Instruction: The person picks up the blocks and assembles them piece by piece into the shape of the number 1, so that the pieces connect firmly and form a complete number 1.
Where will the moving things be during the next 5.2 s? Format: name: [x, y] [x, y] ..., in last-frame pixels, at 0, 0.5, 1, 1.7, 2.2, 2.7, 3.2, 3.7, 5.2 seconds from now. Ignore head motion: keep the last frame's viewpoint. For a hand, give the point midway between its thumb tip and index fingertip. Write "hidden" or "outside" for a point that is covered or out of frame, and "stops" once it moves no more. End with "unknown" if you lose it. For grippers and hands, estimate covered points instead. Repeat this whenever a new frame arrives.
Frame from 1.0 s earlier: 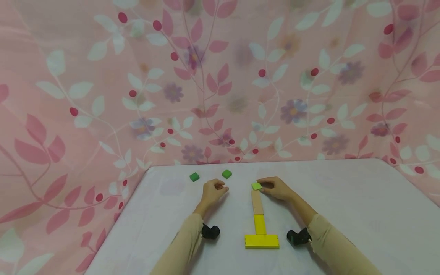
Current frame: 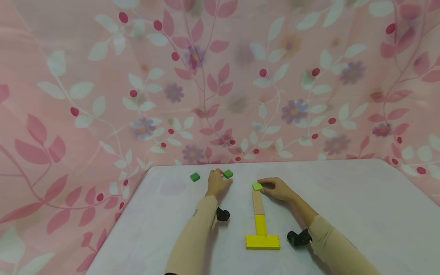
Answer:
medium green square block: [228, 174] [228, 174] [230, 174] [230, 175] [232, 180] [238, 184] [244, 185] [247, 187] [250, 188]
left hand: [226, 178] [226, 176] [228, 177] [228, 179] [231, 184] [236, 187] [243, 188] [245, 190] [247, 191]

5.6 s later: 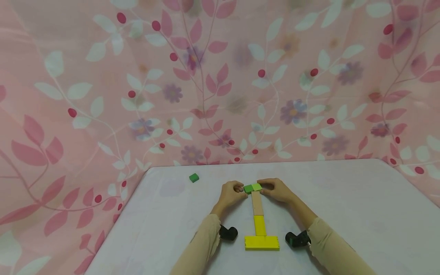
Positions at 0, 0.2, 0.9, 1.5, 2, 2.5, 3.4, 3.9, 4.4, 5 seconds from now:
left hand: [246, 191] [244, 192] [235, 192] [224, 192] [207, 188] [193, 185] [186, 180] [190, 181] stops

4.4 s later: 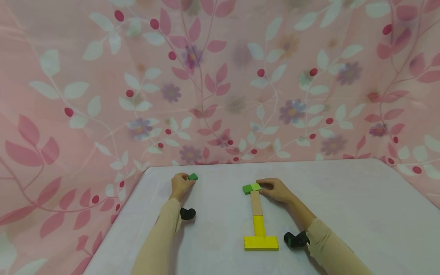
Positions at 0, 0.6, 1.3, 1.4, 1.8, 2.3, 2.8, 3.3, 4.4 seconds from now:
dark green square block: [192, 177] [194, 177] [203, 179] [204, 179] [211, 181] [217, 184] [225, 188] [231, 189] [237, 189]
left hand: [189, 180] [191, 181] [200, 182] [201, 182] [207, 184] [214, 187] [221, 192] [227, 192] [234, 192]

